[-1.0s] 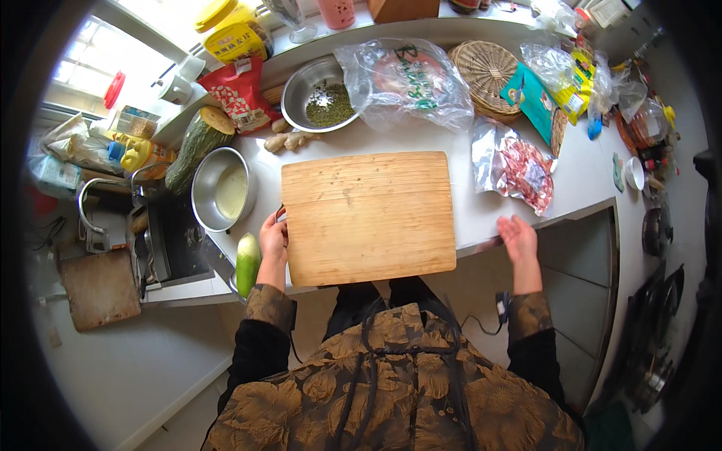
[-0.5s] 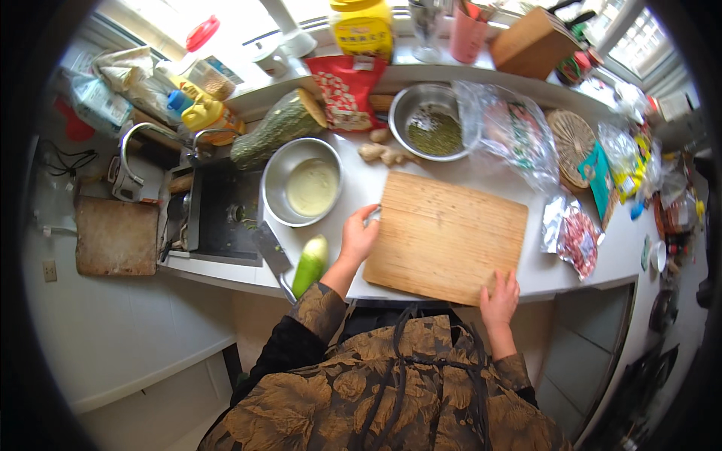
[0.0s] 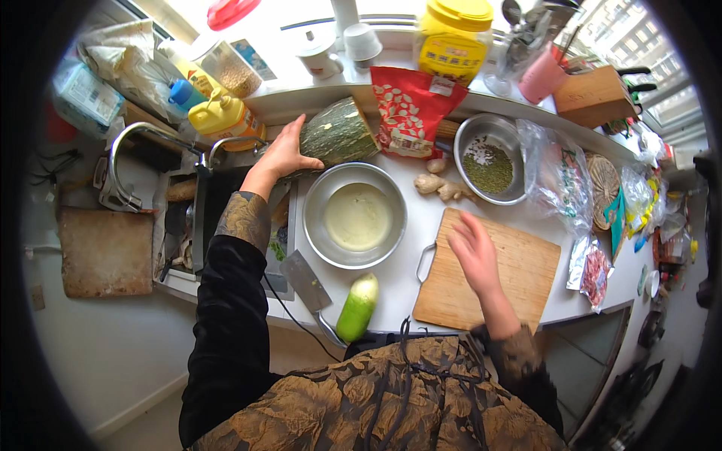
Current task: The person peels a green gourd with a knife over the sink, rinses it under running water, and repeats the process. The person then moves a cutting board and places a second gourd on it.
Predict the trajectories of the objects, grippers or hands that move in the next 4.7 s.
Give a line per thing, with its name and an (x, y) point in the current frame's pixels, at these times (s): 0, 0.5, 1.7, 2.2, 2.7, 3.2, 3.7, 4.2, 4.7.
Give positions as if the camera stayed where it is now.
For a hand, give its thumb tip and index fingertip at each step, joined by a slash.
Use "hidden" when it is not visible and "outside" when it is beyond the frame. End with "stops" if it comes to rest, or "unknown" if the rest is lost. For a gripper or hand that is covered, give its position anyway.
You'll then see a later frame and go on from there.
large dark green speckled gourd: (325, 136) (316, 149) (436, 264) (478, 284) (472, 270) (478, 286) stops
small smooth green and white gourd: (358, 307) (358, 307) (358, 307) (358, 307) (358, 307) (358, 300) (362, 327) (347, 341) (341, 343)
left hand: (320, 165)/(302, 114) (255, 162)/(270, 165) (346, 271)/(337, 240) (413, 275)/(406, 265) (375, 305)/(344, 285) (366, 310)/(334, 289) (370, 338)/(348, 310) (355, 350)/(334, 323) (348, 352)/(330, 326)
right hand: (450, 238)/(462, 213) (359, 119)/(383, 124) (526, 283)/(516, 266) (537, 293)/(535, 279) (533, 282)/(538, 268) (464, 327)/(459, 322) (378, 313)/(376, 304) (362, 327)/(364, 318) (356, 332)/(361, 319)

